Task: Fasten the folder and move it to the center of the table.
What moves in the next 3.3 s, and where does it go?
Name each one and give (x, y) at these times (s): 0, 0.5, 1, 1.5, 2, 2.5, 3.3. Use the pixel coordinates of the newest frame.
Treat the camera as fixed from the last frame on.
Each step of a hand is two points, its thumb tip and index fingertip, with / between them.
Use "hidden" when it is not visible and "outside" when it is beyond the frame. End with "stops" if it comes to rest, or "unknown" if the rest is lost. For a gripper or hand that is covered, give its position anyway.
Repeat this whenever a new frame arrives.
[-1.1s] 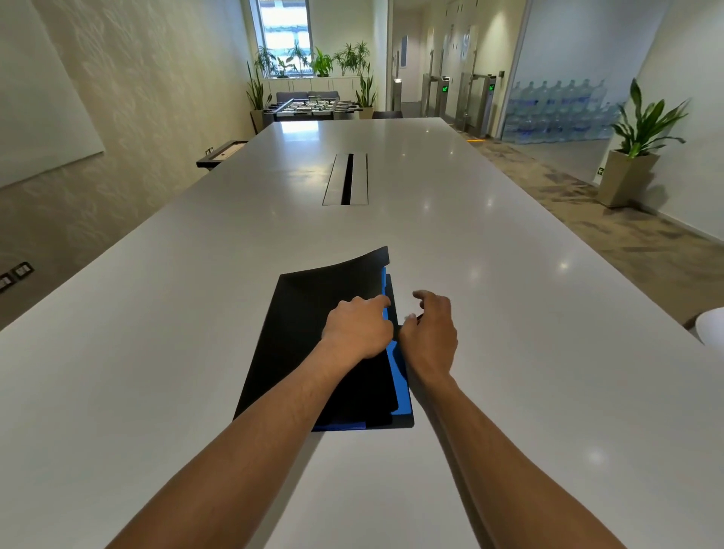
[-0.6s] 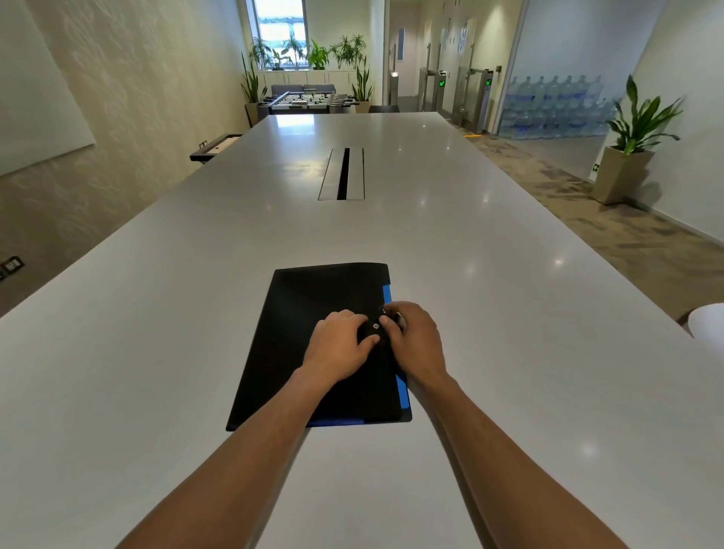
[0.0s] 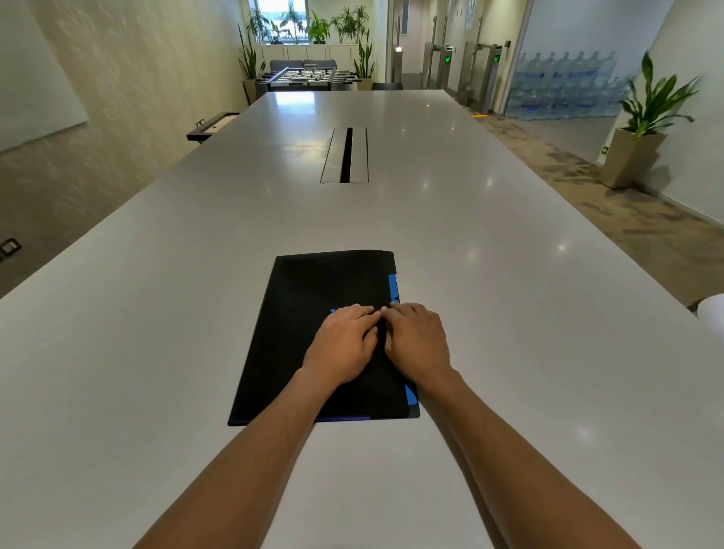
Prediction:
black folder with blue smiley face: (328, 332) (328, 331) (337, 331) (344, 318) (332, 272) (312, 228) (297, 215)
left hand: (377, 324)/(380, 304) (373, 325)/(377, 308) (304, 318)/(269, 297) (292, 309)/(278, 289) (278, 267)/(268, 247) (267, 236)/(260, 228) (259, 222)/(258, 217)
right hand: (383, 321)/(380, 312) (385, 323)/(383, 309) (384, 320)/(401, 316) (380, 315)/(389, 302) (377, 299)/(383, 267) (346, 238)/(355, 226) (316, 223)/(337, 220)

